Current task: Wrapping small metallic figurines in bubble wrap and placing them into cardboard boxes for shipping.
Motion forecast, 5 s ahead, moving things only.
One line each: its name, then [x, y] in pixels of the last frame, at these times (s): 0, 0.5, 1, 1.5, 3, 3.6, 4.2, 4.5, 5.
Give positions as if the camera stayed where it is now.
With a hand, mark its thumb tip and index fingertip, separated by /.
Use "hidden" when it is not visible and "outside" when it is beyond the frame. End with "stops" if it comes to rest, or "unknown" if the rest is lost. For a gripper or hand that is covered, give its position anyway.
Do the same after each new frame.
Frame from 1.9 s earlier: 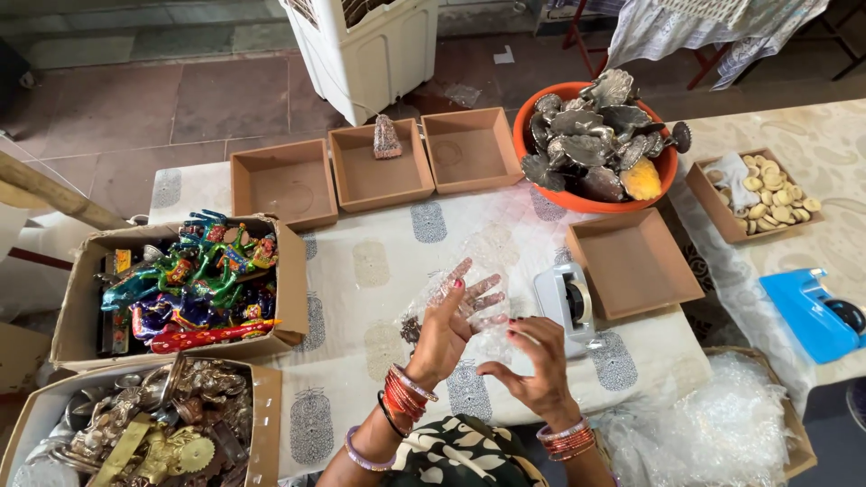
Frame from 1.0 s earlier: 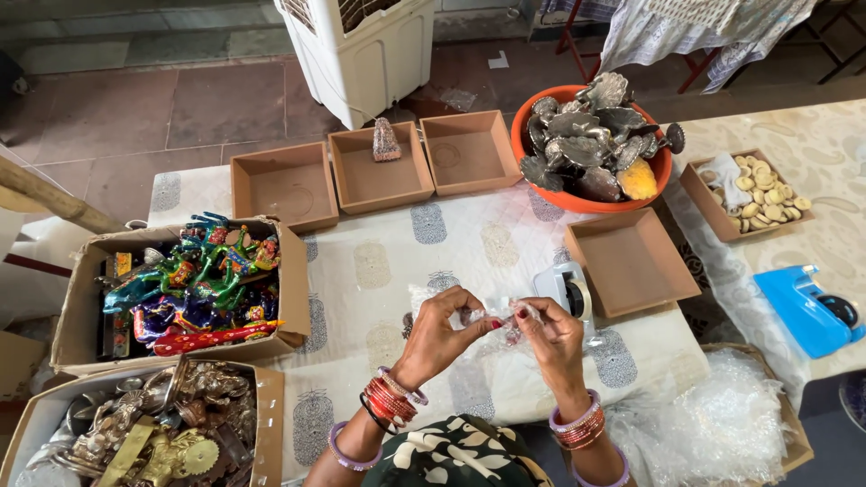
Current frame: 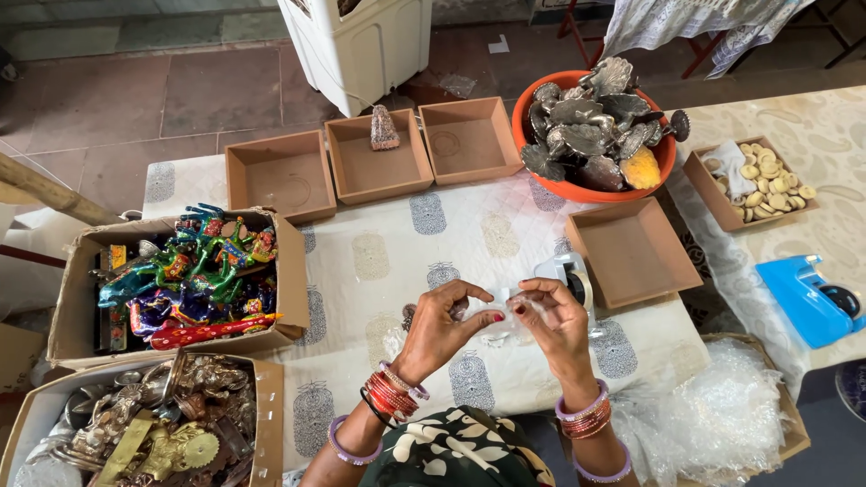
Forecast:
clear bubble wrap sheet: [495, 325] [507, 325] [509, 322] [513, 319] [476, 310] [450, 285] [458, 283] [460, 287] [474, 299]
left hand: [500, 320]/[486, 299] [501, 323]/[495, 307] [498, 313]/[496, 302] [499, 313]/[501, 302] [463, 289]/[461, 271] [464, 312]/[478, 285] [484, 317]/[495, 288] [490, 317]/[497, 287] [482, 337]/[499, 312]
right hand: [518, 311]/[524, 288] [540, 293]/[545, 283] [524, 314]/[528, 285] [536, 296]/[542, 291] [536, 290]/[542, 285] [483, 324]/[478, 316] [497, 305]/[500, 290] [496, 301]/[498, 286] [523, 302]/[517, 297]

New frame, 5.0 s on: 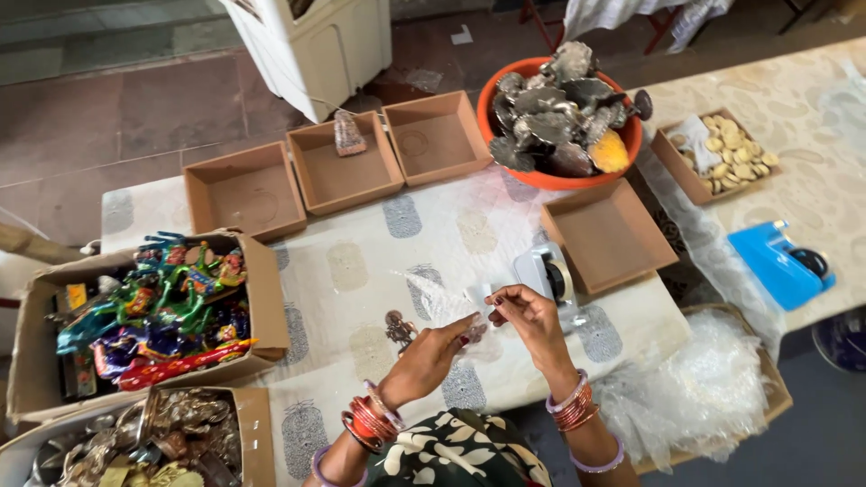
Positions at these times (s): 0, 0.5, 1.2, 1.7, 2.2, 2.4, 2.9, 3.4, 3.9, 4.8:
clear bubble wrap sheet: [451, 306] [437, 339] [439, 331] [447, 332] [424, 300] [411, 302] [429, 312] [436, 307] [447, 322] [418, 316]
left hand: [461, 344]/[476, 317] [421, 339]/[442, 317] [430, 318]/[457, 297] [425, 308]/[442, 279] [370, 352]/[419, 291] [392, 344]/[415, 289] [408, 311]/[423, 293] [424, 318]/[436, 303] [424, 312]/[443, 299] [403, 310]/[419, 297]
right hand: [500, 303]/[494, 298] [610, 336]/[611, 333] [551, 364]/[560, 350] [479, 384]/[507, 337] [444, 335]/[451, 321] [444, 376]/[427, 324] [455, 323]/[459, 306] [460, 310]/[463, 293] [482, 295]/[477, 294] [579, 364]/[580, 362]

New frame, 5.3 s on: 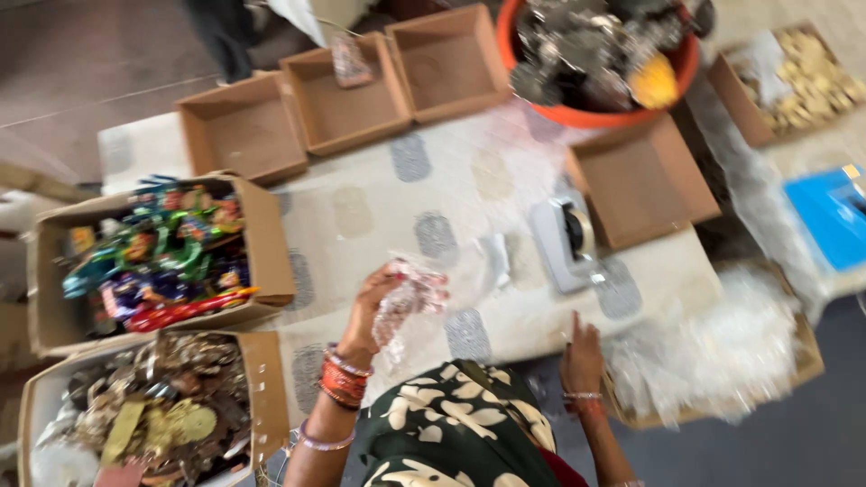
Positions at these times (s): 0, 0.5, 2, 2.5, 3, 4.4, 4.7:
clear bubble wrap sheet: [413, 295] [434, 296] [451, 279] [451, 296] [466, 298] [348, 321] [347, 317]
left hand: [400, 281]/[412, 272] [399, 293]/[415, 269] [432, 302]/[435, 284] [373, 262]/[395, 266] [385, 262]/[391, 266] [423, 320]/[426, 314] [428, 324]/[427, 327]
right hand: [570, 344]/[577, 313] [478, 270]/[463, 263] [503, 263]/[497, 253] [517, 259]/[513, 252] [534, 264]/[529, 261] [457, 311]/[461, 307] [450, 315]/[454, 305]

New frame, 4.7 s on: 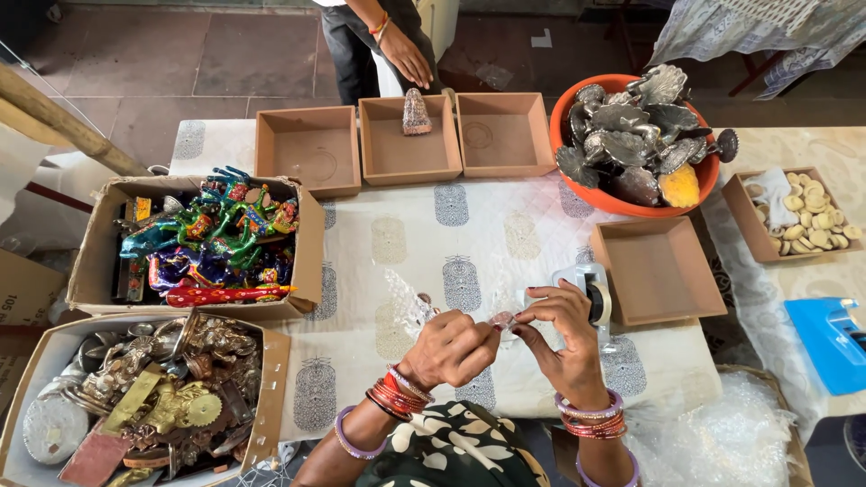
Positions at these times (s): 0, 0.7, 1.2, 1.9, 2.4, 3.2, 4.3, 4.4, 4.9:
clear bubble wrap sheet: [419, 308] [416, 315] [475, 366] [471, 364] [450, 363] [477, 362] [451, 339] [448, 338] [454, 357]
left hand: [489, 333]/[492, 333] [490, 316]/[502, 300] [505, 330]/[504, 304] [504, 327]/[505, 323] [502, 316]/[503, 308] [498, 319]/[505, 320] [460, 301]/[466, 295] [456, 298]/[463, 293] [476, 313]/[489, 311]
right hand: [513, 328]/[521, 317] [524, 314]/[522, 312] [531, 325]/[539, 321] [518, 311]/[527, 278] [511, 318]/[506, 290] [533, 301]/[534, 302] [580, 397]/[583, 391] [579, 396]/[589, 389] [561, 345]/[553, 328]

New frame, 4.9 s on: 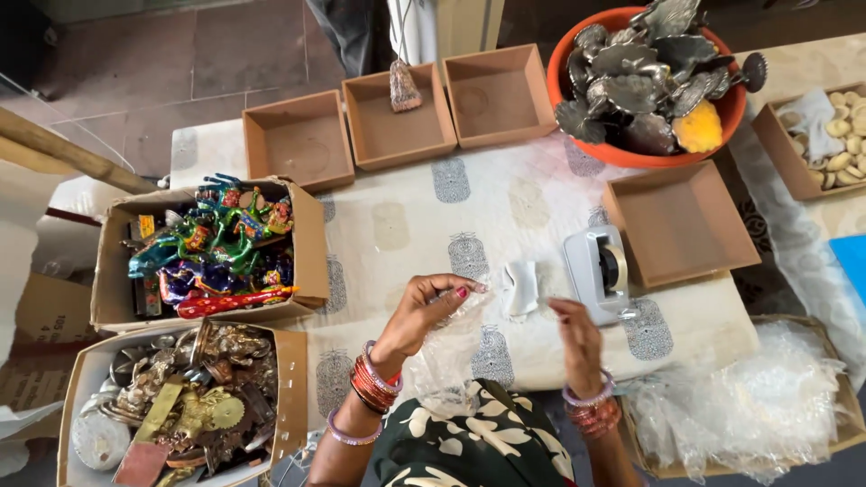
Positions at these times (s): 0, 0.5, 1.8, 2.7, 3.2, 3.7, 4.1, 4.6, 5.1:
clear bubble wrap sheet: [447, 345] [445, 332] [472, 355] [481, 358] [464, 336] [458, 333] [458, 328] [457, 333] [449, 314]
left hand: [465, 298]/[479, 294] [441, 282]/[452, 273] [457, 289]/[452, 285] [454, 299]/[451, 291] [445, 280]/[449, 285] [448, 266]/[453, 270] [441, 260]/[450, 267] [452, 267]/[452, 255] [443, 251]/[442, 243]
right hand: [561, 318]/[553, 301] [475, 291]/[475, 282] [482, 283]/[497, 258] [526, 243]/[519, 245] [478, 283]/[476, 272] [472, 283]/[470, 274] [476, 292]/[471, 274] [477, 295]/[470, 289] [480, 301]/[473, 283]

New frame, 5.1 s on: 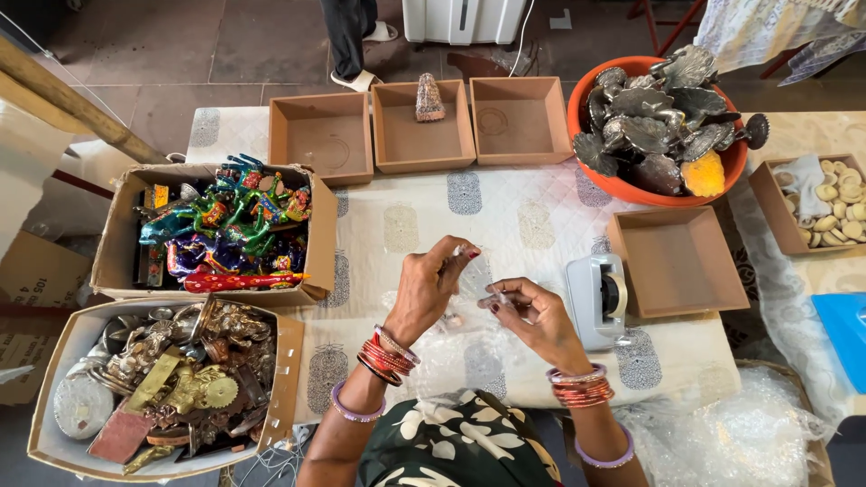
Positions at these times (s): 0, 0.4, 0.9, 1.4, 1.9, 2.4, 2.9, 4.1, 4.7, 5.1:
clear bubble wrap sheet: [467, 318] [463, 300] [475, 281] [481, 313] [486, 349] [478, 340] [475, 339] [477, 304] [437, 299] [433, 291]
left hand: [471, 256]/[470, 248] [458, 236]/[456, 241] [425, 232]/[430, 238] [438, 278]/[465, 254] [437, 264]/[460, 277] [468, 277]/[476, 281] [480, 282]/[486, 297] [478, 264]/[489, 263] [425, 287]/[383, 265] [411, 294]/[394, 275]
right hand: [497, 310]/[491, 292] [504, 329]/[532, 246] [526, 270]/[513, 270] [525, 272]/[520, 272] [522, 267]/[518, 271] [520, 283]/[538, 273] [494, 304]/[495, 283] [516, 310]/[497, 273] [465, 268]/[465, 259] [472, 270]/[485, 260]

